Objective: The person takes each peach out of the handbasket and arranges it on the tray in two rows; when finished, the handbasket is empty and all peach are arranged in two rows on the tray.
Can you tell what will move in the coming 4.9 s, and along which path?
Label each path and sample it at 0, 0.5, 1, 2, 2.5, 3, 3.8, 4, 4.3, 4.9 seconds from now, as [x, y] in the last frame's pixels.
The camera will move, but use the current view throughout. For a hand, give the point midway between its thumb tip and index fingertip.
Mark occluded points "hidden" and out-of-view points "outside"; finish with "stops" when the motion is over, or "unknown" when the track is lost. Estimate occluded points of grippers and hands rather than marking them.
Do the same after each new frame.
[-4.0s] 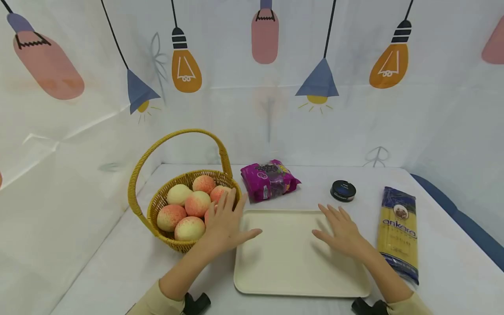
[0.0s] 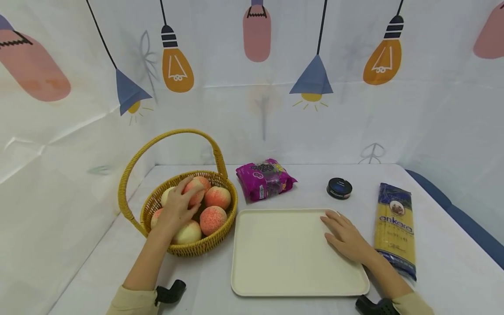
pink and yellow peach: [194, 192] [194, 191] [214, 185] [271, 199] [294, 201] [313, 206] [317, 215] stops
left hand: [200, 197] [201, 194] [221, 191] [281, 207] [304, 210] [324, 212] [326, 221] stops

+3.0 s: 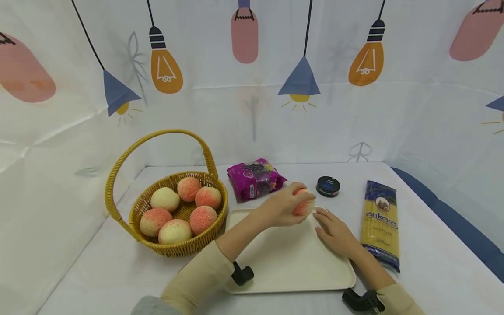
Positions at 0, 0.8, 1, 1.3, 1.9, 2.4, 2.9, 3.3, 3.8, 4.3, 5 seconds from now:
pink and yellow peach: [302, 203] [306, 213] [306, 213] [306, 212] [308, 210] stops
left hand: [312, 209] [315, 218] [314, 218] [314, 217] [315, 216] [314, 215] [312, 215] [302, 218] [279, 216] [245, 206] [214, 211]

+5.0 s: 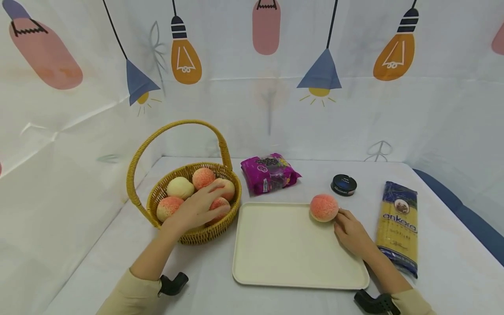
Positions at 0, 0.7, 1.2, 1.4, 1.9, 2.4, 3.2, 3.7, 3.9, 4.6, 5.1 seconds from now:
pink and yellow peach: [218, 209] [218, 209] [217, 211] [218, 210] [218, 206] [219, 201] [244, 192] [286, 204] [295, 205] [301, 207] [298, 210]
left hand: [227, 204] [220, 219] [222, 218] [223, 217] [223, 214] [223, 209] [253, 199] [295, 212] [304, 213] stops

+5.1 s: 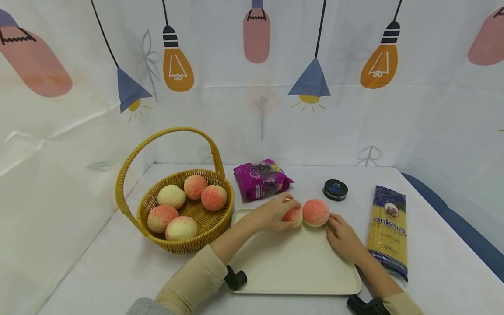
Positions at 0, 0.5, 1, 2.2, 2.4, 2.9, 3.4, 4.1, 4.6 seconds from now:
pink and yellow peach: [291, 214] [286, 214] [280, 211] [280, 213] stops
left hand: [300, 219] [297, 217] [292, 215] [288, 217] [287, 219] [282, 217] [259, 203] [221, 195] [215, 196]

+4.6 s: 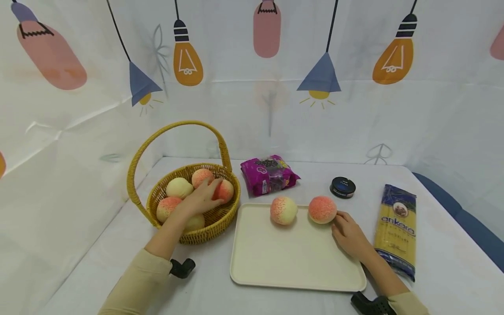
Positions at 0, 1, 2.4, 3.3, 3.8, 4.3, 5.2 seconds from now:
pink and yellow peach: [222, 191] [222, 192] [223, 192] [222, 183] [232, 179] [249, 190] [260, 207]
left hand: [222, 190] [225, 198] [225, 198] [228, 188] [239, 186] [256, 196] [268, 211]

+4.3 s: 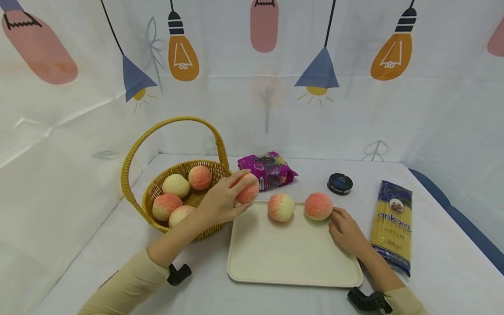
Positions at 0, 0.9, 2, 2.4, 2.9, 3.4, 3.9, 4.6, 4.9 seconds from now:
pink and yellow peach: [246, 188] [257, 204] stops
pale yellow peach: [183, 217] [183, 217] [183, 217] [183, 217] [183, 217] [184, 218] [186, 219] [190, 217] [195, 214]
left hand: [253, 194] [266, 209] [263, 209] [259, 209] [242, 197] [208, 204] [190, 214] [193, 214] [199, 214]

